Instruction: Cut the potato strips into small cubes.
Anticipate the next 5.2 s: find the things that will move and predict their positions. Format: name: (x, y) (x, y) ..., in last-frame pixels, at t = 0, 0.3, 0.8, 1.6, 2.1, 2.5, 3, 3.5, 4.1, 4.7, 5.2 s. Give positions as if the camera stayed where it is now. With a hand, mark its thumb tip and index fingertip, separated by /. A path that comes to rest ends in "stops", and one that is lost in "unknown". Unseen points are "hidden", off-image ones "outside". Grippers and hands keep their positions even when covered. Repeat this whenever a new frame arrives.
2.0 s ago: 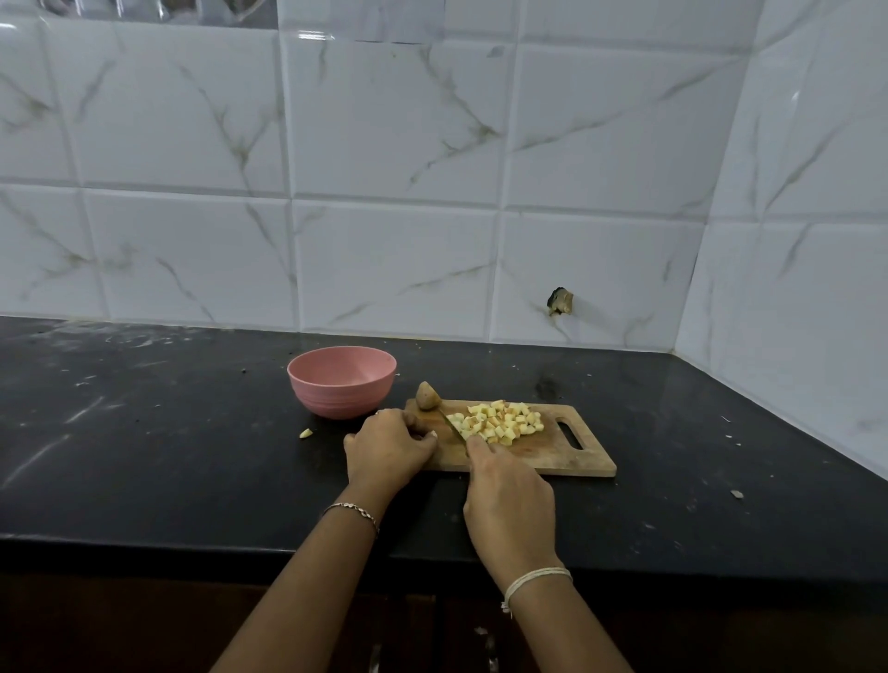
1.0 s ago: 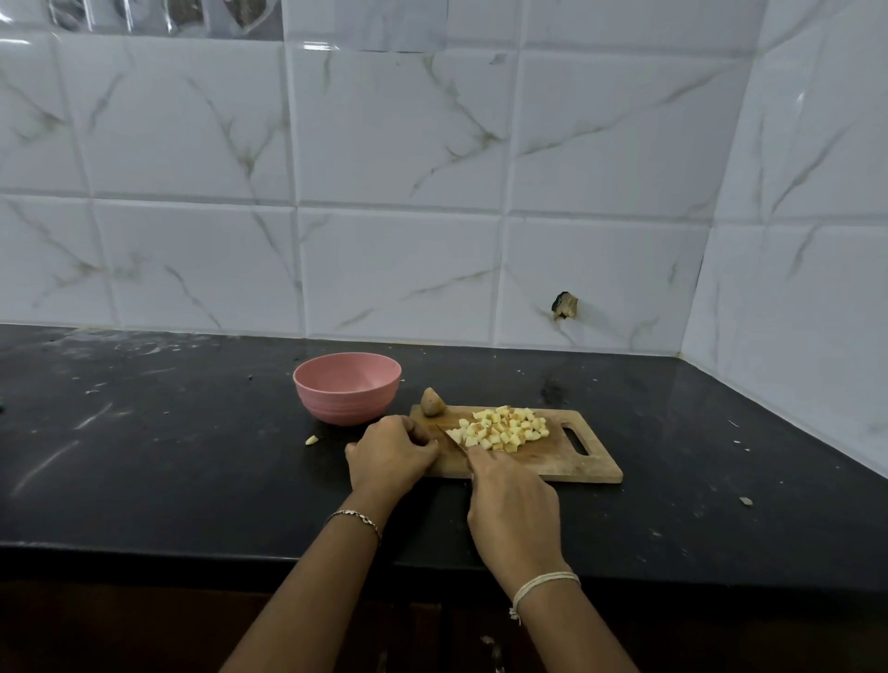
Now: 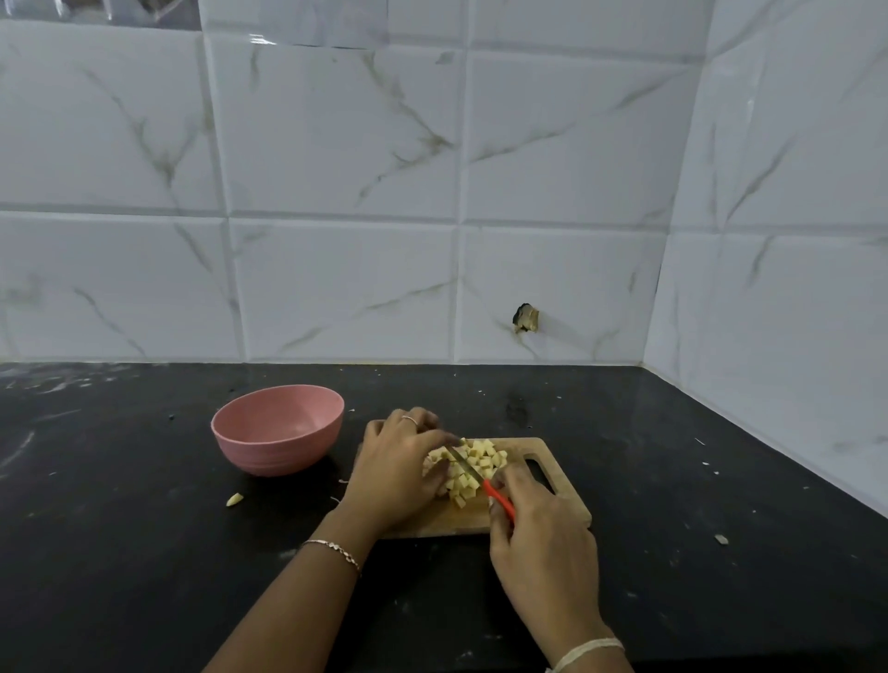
red-handled knife: (483, 483) (488, 487) (519, 490) (422, 505) (444, 493) (468, 499) (505, 493) (546, 480) (552, 478) (555, 476) (558, 472)
pile of diced potato: (469, 468) (473, 469) (474, 467) (453, 469) (462, 468) (467, 465) (468, 468) (483, 465) (494, 463) (504, 460) (506, 475)
left hand: (450, 456)/(463, 432) (457, 459)/(474, 441) (460, 468)/(467, 449) (376, 442)/(376, 411) (388, 451)/(381, 414) (394, 454)/(390, 418) (409, 437)/(427, 389) (510, 503)/(457, 422) (528, 497)/(487, 425) (541, 484)/(499, 425) (532, 448)/(496, 416)
right hand: (484, 491)/(485, 459) (495, 494)/(491, 462) (528, 503)/(521, 486) (428, 515)/(416, 483) (451, 517)/(444, 464) (472, 507)/(463, 468) (516, 507)/(501, 475) (555, 496)/(547, 466) (565, 493)/(555, 462) stops

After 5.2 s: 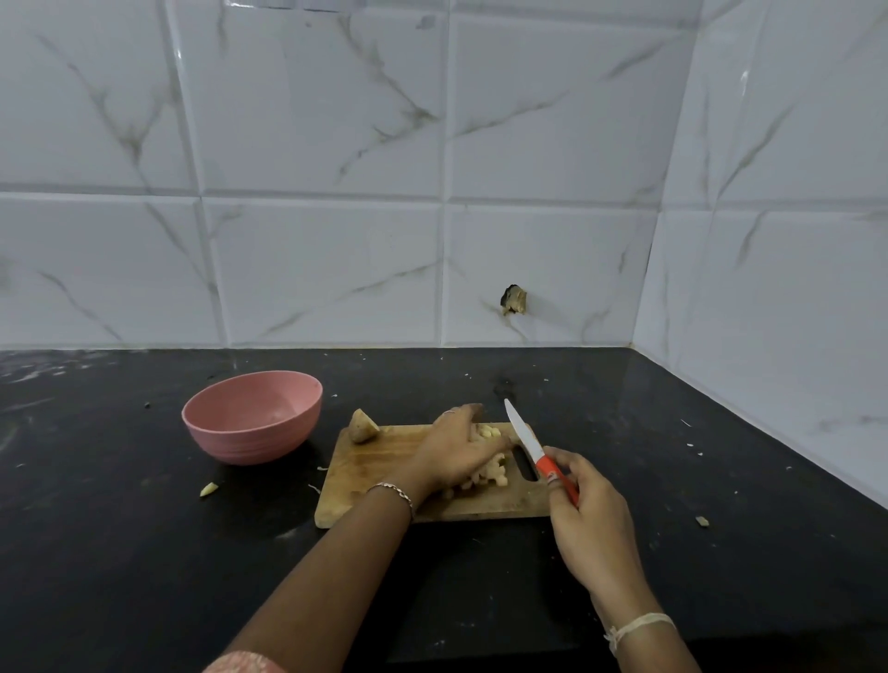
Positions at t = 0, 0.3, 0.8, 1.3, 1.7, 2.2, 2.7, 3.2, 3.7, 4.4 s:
red-handled knife: (540, 457) (540, 461) (531, 471) (527, 461) (463, 453) (422, 447) (402, 479) (402, 484) (386, 468) (390, 471)
unpeeled potato chunk: (362, 427) (362, 427) (362, 427) (362, 427) (367, 427) (384, 453) (383, 462) stops
left hand: (515, 432)/(480, 400) (449, 436)/(432, 403) (495, 457)/(435, 419) (473, 425)/(432, 408) (373, 439)/(360, 392) (403, 477)/(382, 432) (403, 478)/(382, 439) (402, 477)/(384, 446) stops
right hand: (551, 473)/(541, 443) (553, 476)/(549, 443) (532, 474)/(538, 437) (529, 474)/(533, 436) (472, 475)/(467, 420) (439, 490)/(433, 416) (417, 512)/(409, 446) (409, 515)/(397, 460) (383, 509)/(375, 456) (402, 493)/(380, 463)

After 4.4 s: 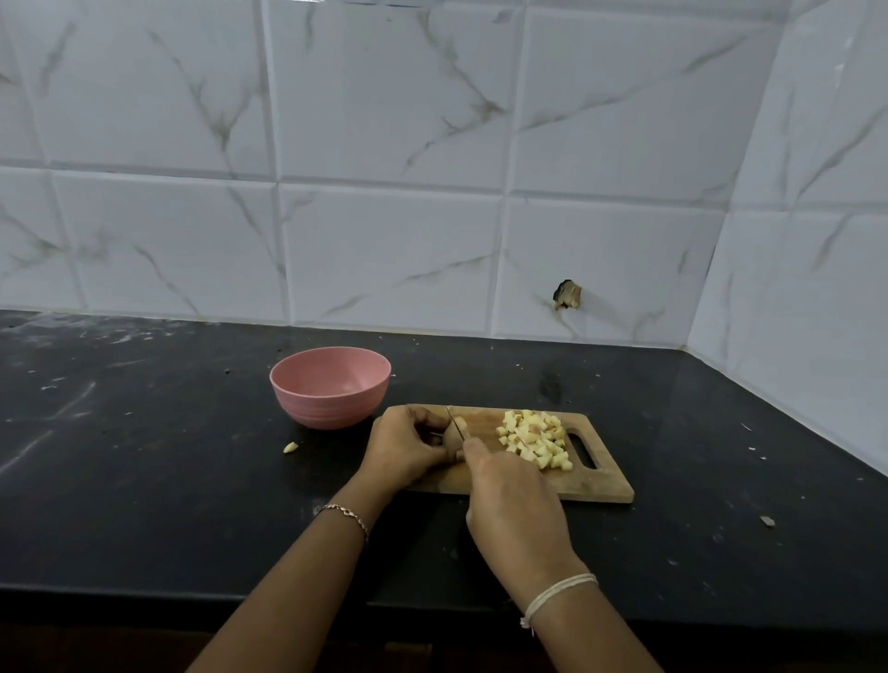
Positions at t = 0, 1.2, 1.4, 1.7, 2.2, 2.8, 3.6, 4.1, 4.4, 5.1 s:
red-handled knife: (465, 443) (477, 465) (489, 478) (508, 464) (460, 443) (460, 443) (459, 442) (467, 441) (469, 439) (476, 451)
left hand: (462, 450)/(449, 427) (465, 454)/(445, 428) (462, 454)/(442, 421) (460, 459)/(444, 422) (457, 447)/(452, 432) (462, 444)/(449, 428) (454, 447)/(446, 433) (464, 450)/(440, 409) (454, 447)/(440, 418) (455, 449)/(436, 421)
right hand: (476, 463)/(455, 434) (484, 511)/(471, 465) (496, 511)/(483, 472) (515, 495)/(508, 429) (476, 486)/(471, 409) (471, 490)/(467, 415) (470, 484)/(468, 411) (477, 473)/(477, 410) (478, 468)/(478, 410) (483, 462)/(486, 410)

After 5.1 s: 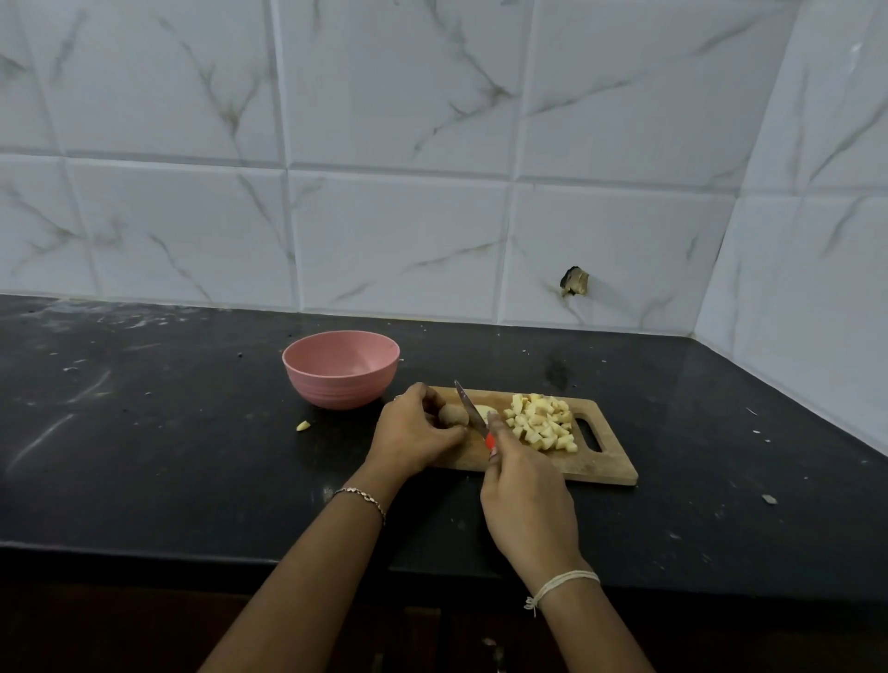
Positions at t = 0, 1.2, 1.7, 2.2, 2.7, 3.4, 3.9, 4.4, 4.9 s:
red-handled knife: (483, 429) (486, 423) (481, 424) (481, 426) (472, 418) (463, 427) (471, 434) (507, 424) (511, 420)
unpeeled potato chunk: (452, 415) (456, 422) (448, 409) (453, 406) (453, 407) (451, 405) (450, 403) (429, 398) (453, 395)
left hand: (462, 429)/(444, 402) (462, 425)/(450, 410) (459, 418)/(449, 392) (462, 412)/(454, 383) (456, 417)/(450, 392) (453, 416)/(447, 392) (454, 414)/(445, 390) (442, 400)/(435, 378) (432, 386)/(431, 372)
right hand: (490, 440)/(493, 390) (495, 436)/(494, 398) (489, 439)/(486, 393) (487, 440)/(484, 395) (473, 447)/(480, 390) (466, 450)/(460, 400) (476, 482)/(472, 432) (512, 438)/(508, 390) (518, 426)/(511, 385)

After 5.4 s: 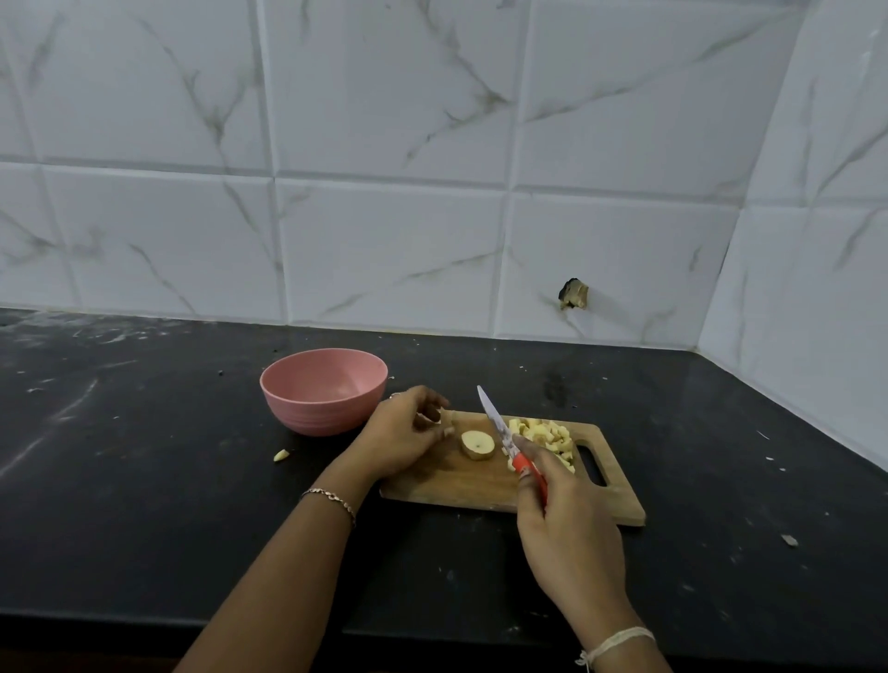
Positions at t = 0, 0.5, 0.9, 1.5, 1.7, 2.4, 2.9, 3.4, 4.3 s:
red-handled knife: (512, 450) (522, 451) (518, 458) (501, 478) (502, 478) (502, 486) (490, 469) (505, 490) (493, 486)
left hand: (450, 429)/(447, 405) (478, 437)/(464, 400) (482, 455)/(472, 432) (475, 463)/(453, 432) stops
right hand: (518, 464)/(512, 418) (529, 463)/(523, 418) (525, 465)/(520, 424) (515, 494)/(512, 436) (513, 492)/(513, 436) (504, 497)/(501, 475) (498, 486)/(485, 457) (517, 507)/(503, 476) (499, 499)/(488, 481)

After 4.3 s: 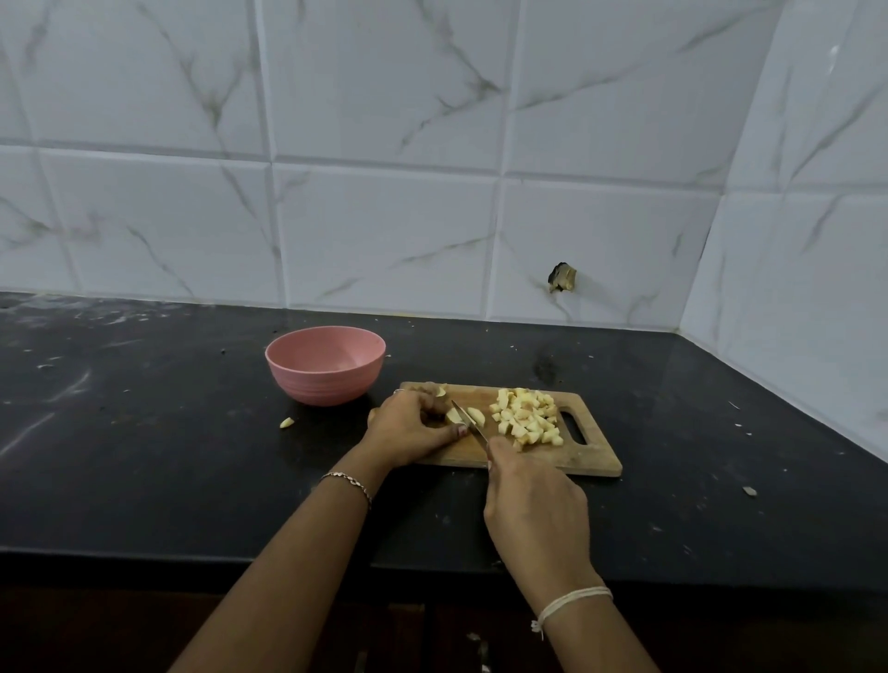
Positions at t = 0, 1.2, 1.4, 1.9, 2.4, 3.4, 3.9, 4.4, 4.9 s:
red-handled knife: (484, 443) (522, 434) (490, 433) (466, 426) (468, 431) (508, 409) (516, 408) (519, 411) (519, 416)
round potato slice: (463, 416) (469, 421) (462, 420) (459, 416) (458, 417) (471, 420) (437, 416) (448, 416) (460, 416)
left hand: (467, 426)/(451, 406) (465, 431)/(446, 403) (455, 431)/(441, 411) (457, 428)/(442, 420) (455, 425)/(443, 419) (493, 434)/(462, 413) (455, 415)/(435, 388) (487, 408)/(465, 402) (473, 406)/(471, 399)
right hand: (490, 454)/(480, 439) (529, 433)/(517, 418) (495, 439)/(479, 403) (475, 445)/(462, 415) (482, 449)/(469, 427) (514, 417)/(508, 387) (519, 420)/(516, 390) stops

